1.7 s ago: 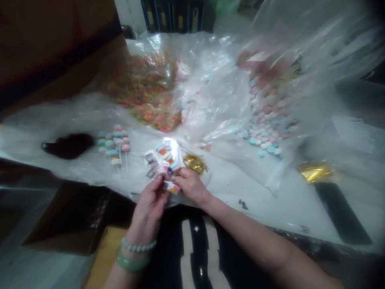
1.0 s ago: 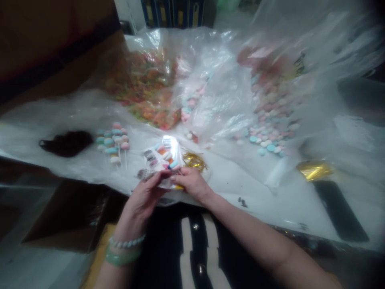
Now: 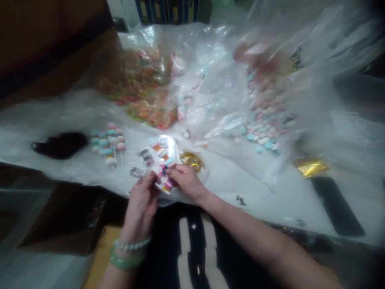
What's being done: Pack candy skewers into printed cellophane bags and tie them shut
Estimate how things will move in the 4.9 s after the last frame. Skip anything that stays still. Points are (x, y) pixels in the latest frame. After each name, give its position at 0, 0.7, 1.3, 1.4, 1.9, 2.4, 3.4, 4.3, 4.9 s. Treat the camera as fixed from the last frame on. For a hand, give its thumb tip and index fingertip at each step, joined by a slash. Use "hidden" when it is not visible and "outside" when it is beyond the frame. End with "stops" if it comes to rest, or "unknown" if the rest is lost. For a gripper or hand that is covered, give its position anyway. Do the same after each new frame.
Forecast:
printed cellophane bag: (149, 177) (135, 176) (122, 175) (120, 176) (115, 176) (114, 178) (133, 173) (144, 171) (142, 170)
pastel candy skewer: (162, 153) (167, 155) (150, 180) (149, 181) (149, 184) (146, 187) (152, 181) (152, 180) (154, 176)
left hand: (154, 171)/(154, 174) (130, 173)/(131, 171) (117, 172)/(116, 172) (116, 173)/(114, 172) (115, 171)/(114, 173) (115, 173)/(113, 174) (138, 171)/(138, 169) (151, 168)/(157, 168) (150, 170)/(153, 170)
right hand: (164, 171)/(168, 179) (175, 170)/(177, 180) (178, 186)/(171, 188) (178, 186)/(171, 188) (180, 186)/(177, 191) (175, 190)/(171, 194) (175, 187)/(167, 189) (170, 192)/(169, 192) (174, 186)/(168, 189)

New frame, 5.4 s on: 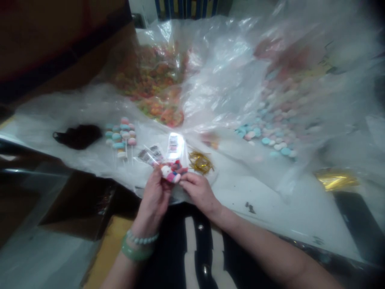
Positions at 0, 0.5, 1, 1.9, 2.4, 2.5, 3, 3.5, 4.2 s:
printed cellophane bag: (155, 164) (156, 163) (151, 167) (158, 165) (151, 166) (152, 163) (157, 170) (149, 175) (161, 176)
pastel candy skewer: (165, 171) (165, 170) (161, 174) (164, 169) (155, 169) (154, 165) (159, 172) (149, 175) (161, 176)
left hand: (160, 161)/(168, 164) (161, 163)/(167, 164) (154, 167)/(157, 166) (163, 164)/(168, 163) (159, 163)/(161, 164) (164, 165)/(163, 165) (170, 168)/(172, 170) (174, 174)/(177, 168) (167, 181)/(165, 186)
right hand: (180, 183)/(176, 185) (181, 180)/(175, 182) (179, 184)/(176, 188) (182, 183)/(182, 189) (178, 183)/(173, 184) (180, 181)/(174, 174) (178, 183)/(174, 187) (171, 183)/(171, 187) (195, 161)/(192, 160)

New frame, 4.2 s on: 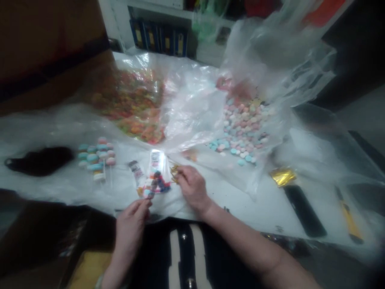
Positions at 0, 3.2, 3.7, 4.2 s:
printed cellophane bag: (144, 195) hidden hidden (132, 211)
pastel candy skewer: (144, 195) hidden hidden (132, 211)
gold twist tie: (175, 169) hidden hidden (136, 231)

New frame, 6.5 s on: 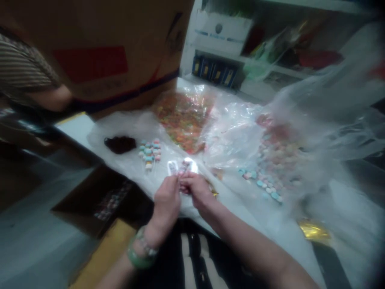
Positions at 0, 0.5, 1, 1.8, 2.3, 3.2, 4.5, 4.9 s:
printed cellophane bag: (184, 170) (177, 192) (98, 196) hidden hidden hidden hidden hidden
pastel candy skewer: (184, 170) (177, 192) (98, 196) hidden hidden hidden hidden hidden
printed cellophane bag: (173, 168) (173, 168) (173, 173) (171, 170) (155, 179) (140, 178) (132, 178) (143, 173)
pastel candy skewer: hidden hidden hidden hidden hidden hidden (161, 181) (172, 184)
left hand: (176, 183)/(180, 184) (174, 202)/(175, 210) (98, 200)/(92, 199) (174, 173)/(170, 174) (161, 178)/(160, 180) (145, 177)/(146, 177) (131, 177)/(132, 173) (143, 173)/(144, 170)
right hand: (177, 179)/(179, 185) (175, 196)/(174, 202) (176, 183)/(176, 178) (176, 186)/(178, 174) (162, 187)/(165, 184) (152, 180)/(159, 187) (184, 199)/(183, 201) (195, 200)/(189, 202)

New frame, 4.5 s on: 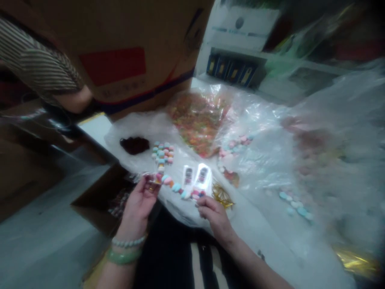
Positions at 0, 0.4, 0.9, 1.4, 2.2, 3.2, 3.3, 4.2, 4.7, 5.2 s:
printed cellophane bag: (146, 181) (158, 177) (161, 178) (162, 181) (170, 181) (178, 180) (177, 180) (176, 179) (177, 181) (182, 179)
pastel candy skewer: (176, 187) (187, 191) (186, 193) (183, 194) (183, 193) (183, 193) (184, 193) (182, 191) (181, 192) (185, 194)
left hand: (145, 179)/(146, 176) (157, 176)/(159, 174) (159, 177)/(161, 176) (158, 180)/(159, 179) (169, 181)/(171, 180) (176, 182)/(180, 183) (177, 181)/(181, 182) (174, 180)/(175, 178) (175, 179)/(177, 179) (180, 178)/(179, 180)
right hand: (200, 208)/(198, 211) (212, 212)/(204, 213) (212, 211)/(207, 214) (209, 211)/(204, 213) (206, 212)/(203, 214) (200, 218)/(201, 217) (199, 216)/(201, 216) (200, 213)/(199, 218) stops

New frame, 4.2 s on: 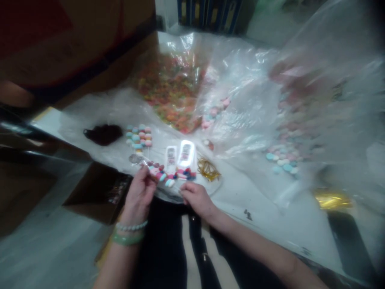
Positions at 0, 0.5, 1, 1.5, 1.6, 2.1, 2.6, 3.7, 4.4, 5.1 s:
printed cellophane bag: (147, 166) (148, 168) (151, 166) (152, 165) (154, 165) stops
pastel candy skewer: (161, 176) (161, 177) (163, 178) (165, 177) (166, 177) (168, 174) stops
left hand: (150, 166)/(150, 164) (152, 165)/(153, 165) (154, 163)/(155, 165) (157, 162)/(157, 166) (160, 163)/(160, 166) (159, 164)/(158, 166) (160, 164)/(157, 166) (162, 165)/(161, 169) (162, 163)/(161, 167) (159, 158)/(158, 162)
right hand: (182, 193)/(181, 197) (181, 195)/(181, 199) (177, 195)/(179, 197) (179, 194)/(180, 196) (180, 194)/(180, 196) (188, 189)/(187, 193) (186, 189)/(186, 194) (188, 187)/(190, 189) (188, 188)/(186, 190) (187, 187)/(184, 189)

